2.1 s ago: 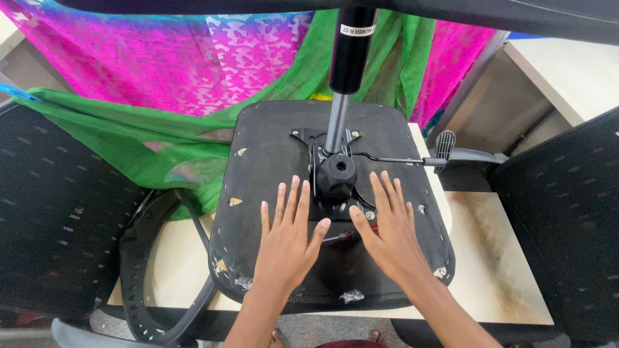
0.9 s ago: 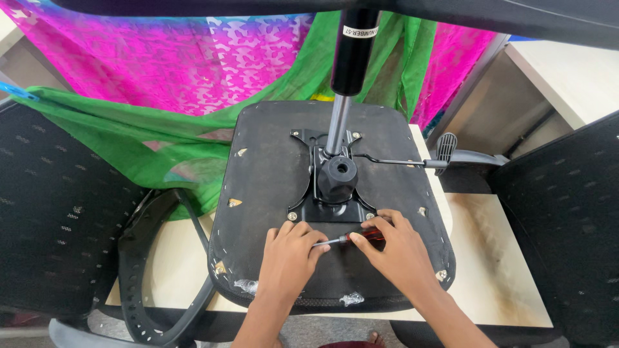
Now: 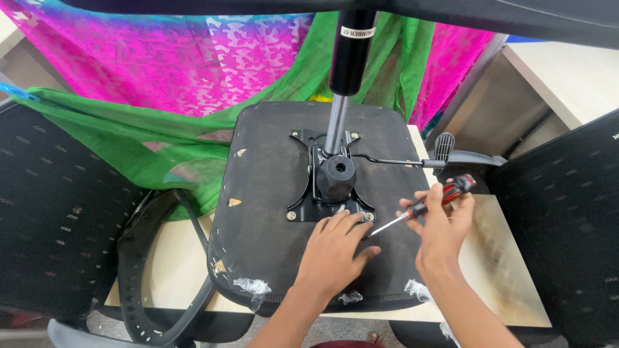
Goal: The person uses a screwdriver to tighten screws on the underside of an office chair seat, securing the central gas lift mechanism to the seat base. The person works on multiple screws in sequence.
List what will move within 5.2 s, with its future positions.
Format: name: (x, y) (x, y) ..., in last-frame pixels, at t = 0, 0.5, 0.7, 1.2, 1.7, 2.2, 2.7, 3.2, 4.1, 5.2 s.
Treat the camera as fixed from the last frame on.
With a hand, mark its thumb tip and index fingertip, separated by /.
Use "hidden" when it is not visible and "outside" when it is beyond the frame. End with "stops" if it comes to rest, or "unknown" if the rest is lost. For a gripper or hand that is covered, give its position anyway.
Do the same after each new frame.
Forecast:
red and black screwdriver: (422, 206) (423, 189) (421, 184) (397, 178) (397, 176) (394, 176) (398, 175) (398, 178) (392, 177) (390, 182)
left hand: (379, 252)/(368, 223) (387, 259)/(370, 218) (386, 258)/(368, 218) (382, 260)/(362, 219) (381, 259)/(363, 220) (379, 257)/(364, 219) (354, 194)/(311, 155) (350, 188)/(324, 159) stops
right hand: (435, 187)/(443, 186) (420, 177)/(439, 170) (410, 174)/(431, 167) (382, 176)/(402, 169) (386, 179)/(408, 143) (381, 179)/(399, 144) (388, 169)/(405, 143) (396, 169)/(408, 145) (383, 170)/(394, 143) (392, 170)/(404, 137)

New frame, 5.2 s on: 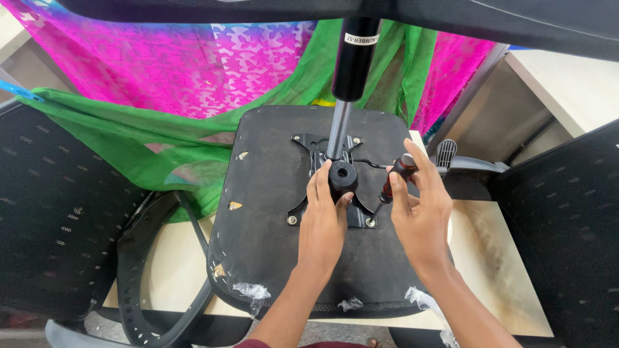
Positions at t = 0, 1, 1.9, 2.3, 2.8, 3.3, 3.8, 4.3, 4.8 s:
left hand: (350, 193)/(325, 160) (391, 203)/(388, 182) (393, 199)/(386, 173) (392, 200)/(385, 180) (393, 204)/(389, 182) (395, 206)/(390, 180) (395, 206)/(386, 173) (395, 205)/(386, 180) (391, 204)/(388, 184)
right hand: (393, 173)/(406, 141) (406, 176)/(403, 153) (392, 178)/(395, 153) (401, 178)/(400, 155) (402, 176)/(401, 156) (398, 178)/(409, 156) (393, 180)/(404, 159) (393, 182)/(406, 152) (396, 182)/(404, 158)

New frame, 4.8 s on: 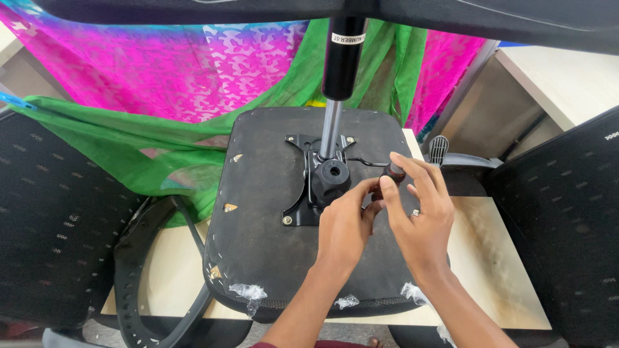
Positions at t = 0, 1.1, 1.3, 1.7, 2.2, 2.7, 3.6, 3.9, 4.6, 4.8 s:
left hand: (384, 203)/(381, 184) (382, 200)/(381, 181) (381, 203)/(376, 185) (383, 195)/(382, 171) (385, 205)/(382, 182) (389, 204)/(384, 174) (385, 199)/(381, 179) (388, 206)/(381, 180) (388, 207)/(380, 178) (389, 196)/(384, 175)

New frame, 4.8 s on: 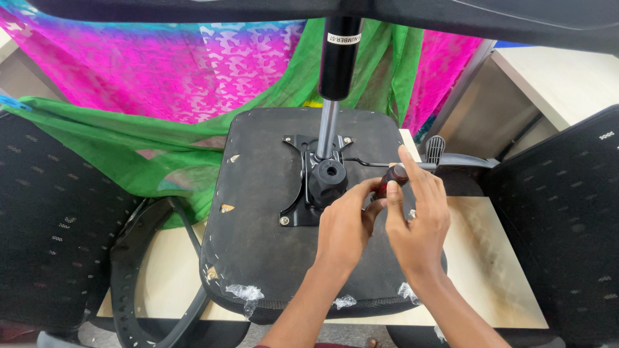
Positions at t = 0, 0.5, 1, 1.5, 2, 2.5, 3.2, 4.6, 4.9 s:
left hand: (388, 195)/(383, 174) (385, 205)/(382, 174) (383, 203)/(375, 183) (385, 206)/(381, 183) (385, 206)/(380, 175) (388, 202)/(374, 184) (386, 207)/(377, 175) stops
right hand: (390, 185)/(402, 151) (381, 187)/(395, 159) (380, 187)/(391, 160) (392, 185)/(394, 161) (385, 184)/(395, 156) (380, 186)/(391, 162) (385, 184)/(396, 156) stops

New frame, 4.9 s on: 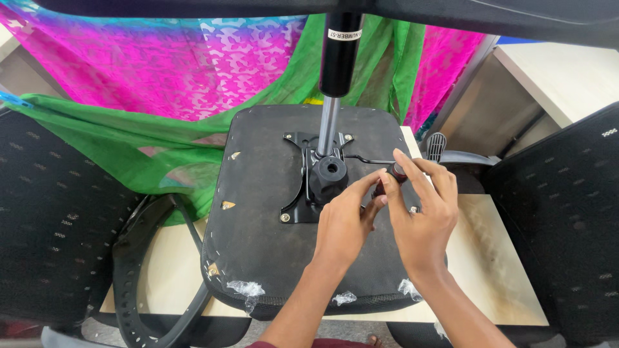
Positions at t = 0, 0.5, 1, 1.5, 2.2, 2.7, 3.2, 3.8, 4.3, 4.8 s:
right hand: (388, 179)/(399, 153) (384, 182)/(392, 162) (385, 184)/(395, 159) (402, 181)/(402, 154) (394, 183)/(397, 158) (394, 183)/(396, 157) (388, 185)/(399, 163) (390, 184)/(394, 159) (389, 182)/(399, 156) (386, 180)/(403, 152)

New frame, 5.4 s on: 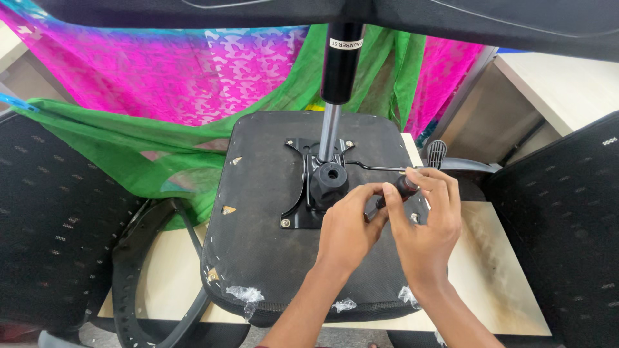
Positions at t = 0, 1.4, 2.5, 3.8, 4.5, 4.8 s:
red and black screwdriver: (385, 199) (383, 192) (380, 196) (384, 186) stops
left hand: (390, 211)/(386, 188) (393, 206)/(388, 176) (391, 207)/(383, 177) (391, 200)/(384, 175) (387, 202)/(383, 183) (393, 205)/(386, 173)
right hand: (390, 189)/(409, 174) (393, 183)/(403, 157) (389, 189)/(402, 160) (395, 179)/(395, 155) (388, 184)/(401, 158) (393, 184)/(408, 155)

